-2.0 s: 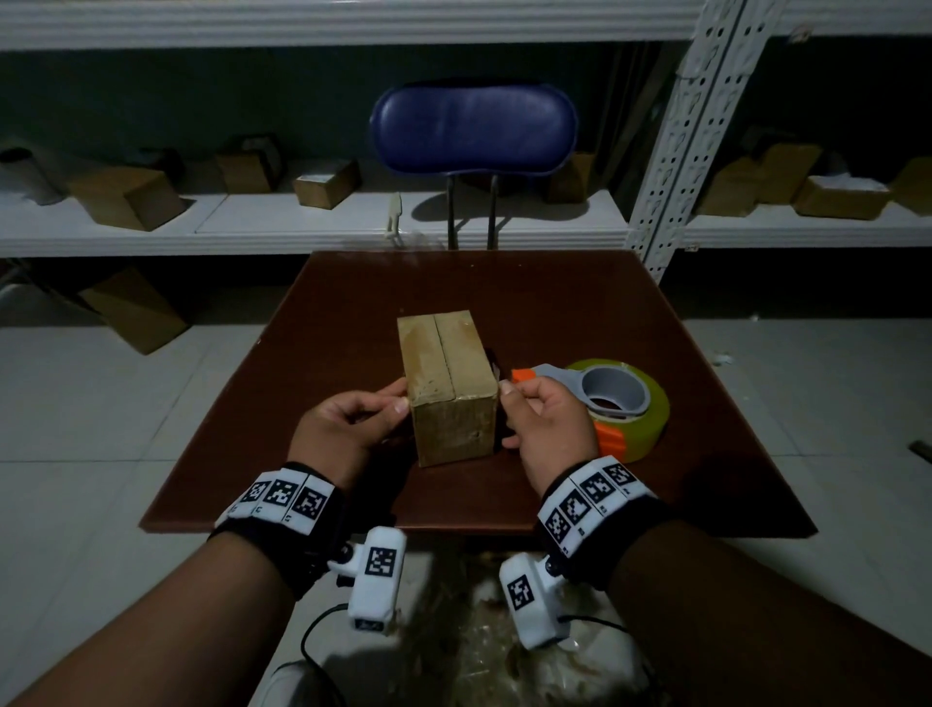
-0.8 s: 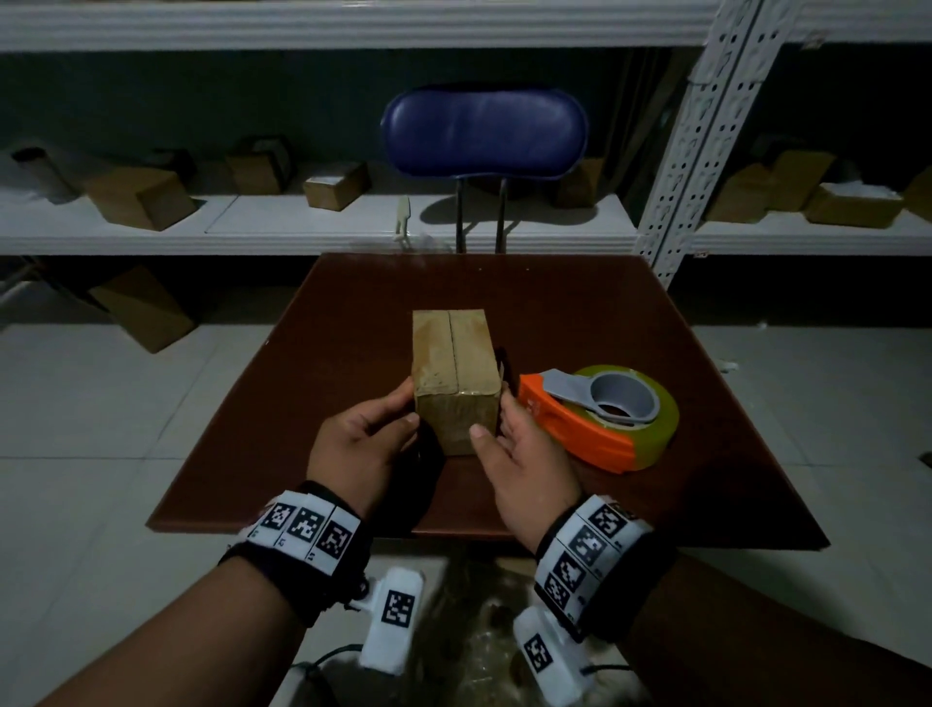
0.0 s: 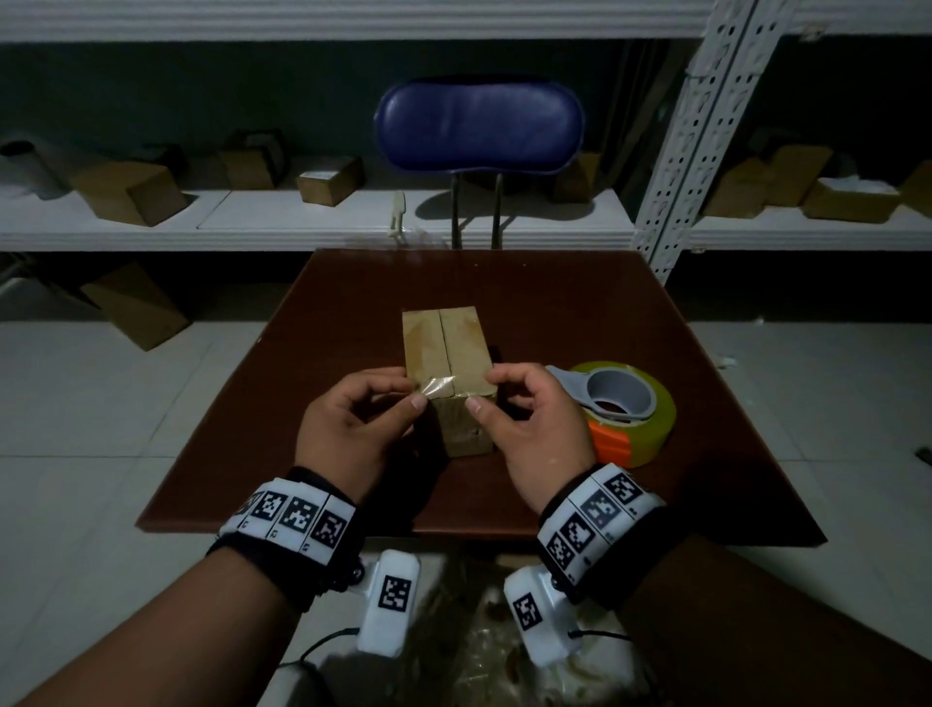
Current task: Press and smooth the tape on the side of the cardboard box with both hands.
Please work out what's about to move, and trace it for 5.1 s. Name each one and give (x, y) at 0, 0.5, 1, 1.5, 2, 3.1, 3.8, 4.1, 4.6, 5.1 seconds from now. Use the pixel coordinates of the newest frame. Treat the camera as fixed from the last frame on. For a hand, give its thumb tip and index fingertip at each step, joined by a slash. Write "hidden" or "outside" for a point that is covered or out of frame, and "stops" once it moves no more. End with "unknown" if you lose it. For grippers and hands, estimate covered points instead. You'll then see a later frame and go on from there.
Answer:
left hand: (419, 404)/(414, 392) (417, 401)/(417, 401) (420, 395)/(416, 401) (414, 390)/(397, 371) (432, 403)/(409, 381) (473, 383)/(453, 361) (445, 390)/(448, 366) (436, 386)/(434, 361) (418, 373)/(413, 361) (406, 368)/(423, 366)
right hand: (471, 398)/(485, 373) (480, 391)/(486, 391) (480, 383)/(485, 390) (483, 375)/(509, 347) (464, 371)/(501, 339) (510, 354)/(495, 357) (474, 366)/(493, 354) stops

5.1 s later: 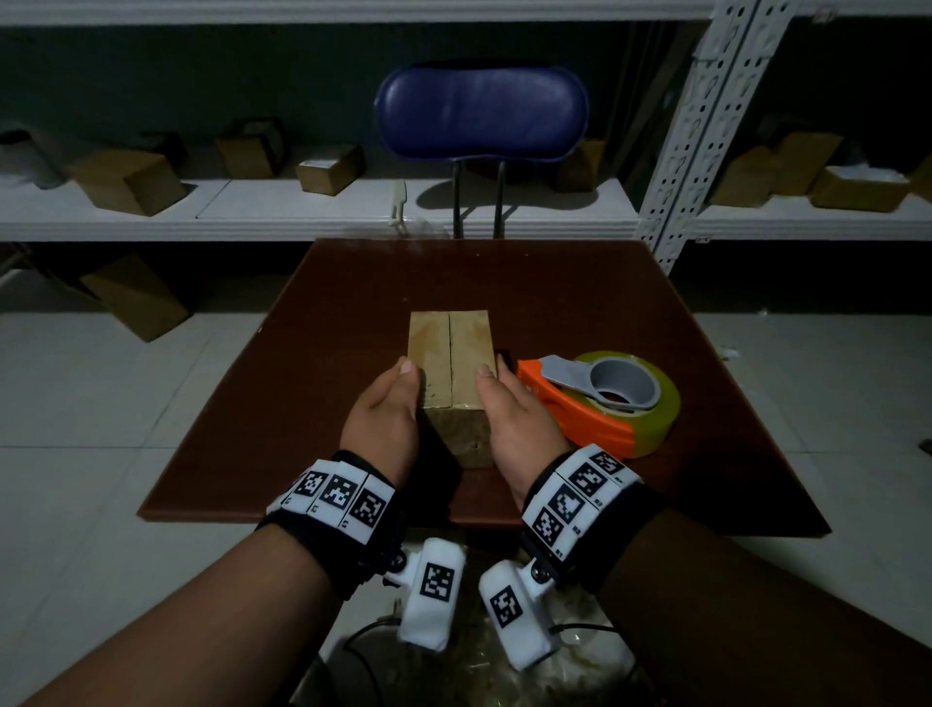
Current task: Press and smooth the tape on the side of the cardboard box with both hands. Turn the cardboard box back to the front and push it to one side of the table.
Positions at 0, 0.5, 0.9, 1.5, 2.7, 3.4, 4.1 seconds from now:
small brown cardboard box: (451, 385) (451, 386) (451, 385) (452, 385) (443, 397) (417, 379) (424, 364)
left hand: (407, 357)/(425, 355) (405, 358)/(440, 373) (411, 359)/(442, 372) (414, 365)/(438, 369) (413, 409)/(424, 368) (343, 338)/(344, 374) (351, 332)/(359, 358)
right hand: (483, 359)/(495, 346) (484, 356)/(494, 342) (487, 355)/(491, 344) (446, 378)/(460, 349) (474, 387)/(505, 332) (487, 378)/(484, 357) (486, 378)/(492, 338)

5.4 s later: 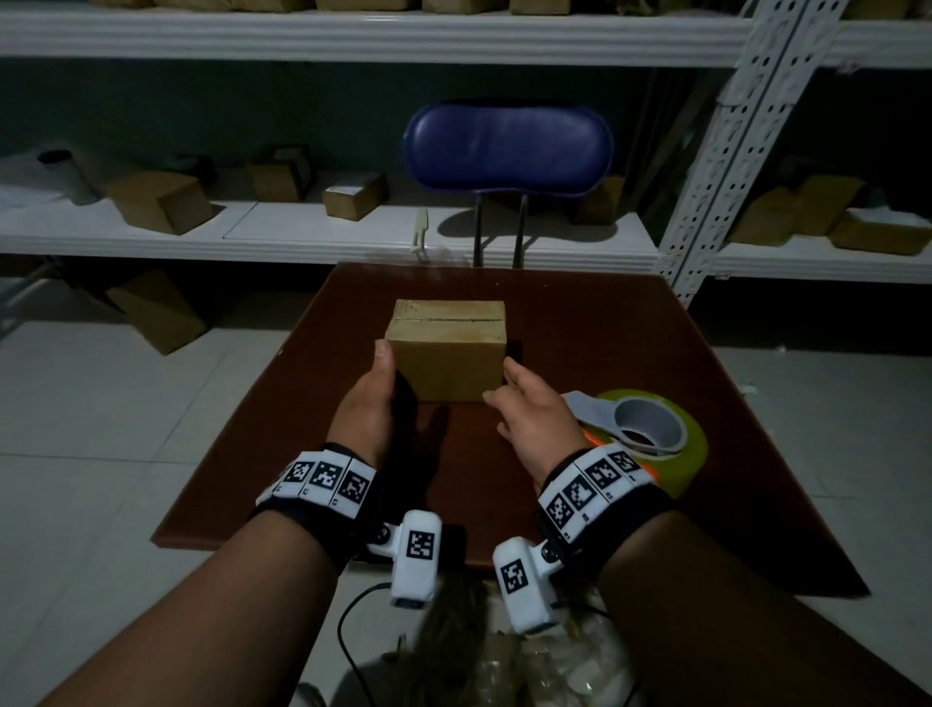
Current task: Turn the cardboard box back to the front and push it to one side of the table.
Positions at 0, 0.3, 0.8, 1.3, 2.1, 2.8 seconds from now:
orange tape dispenser with tape roll: (631, 440) (631, 440) (631, 440) (626, 443) (717, 466) (775, 488)
left hand: (394, 326)/(417, 364) (378, 326)/(406, 379) (515, 381)/(506, 421) (576, 397)/(578, 432) (682, 417)/(674, 450) (743, 442)/(758, 476)
right hand: (486, 384)/(508, 351) (515, 369)/(517, 347) (698, 353)/(677, 382) (666, 401)/(679, 415) (739, 450)/(768, 457) (799, 471)/(826, 501)

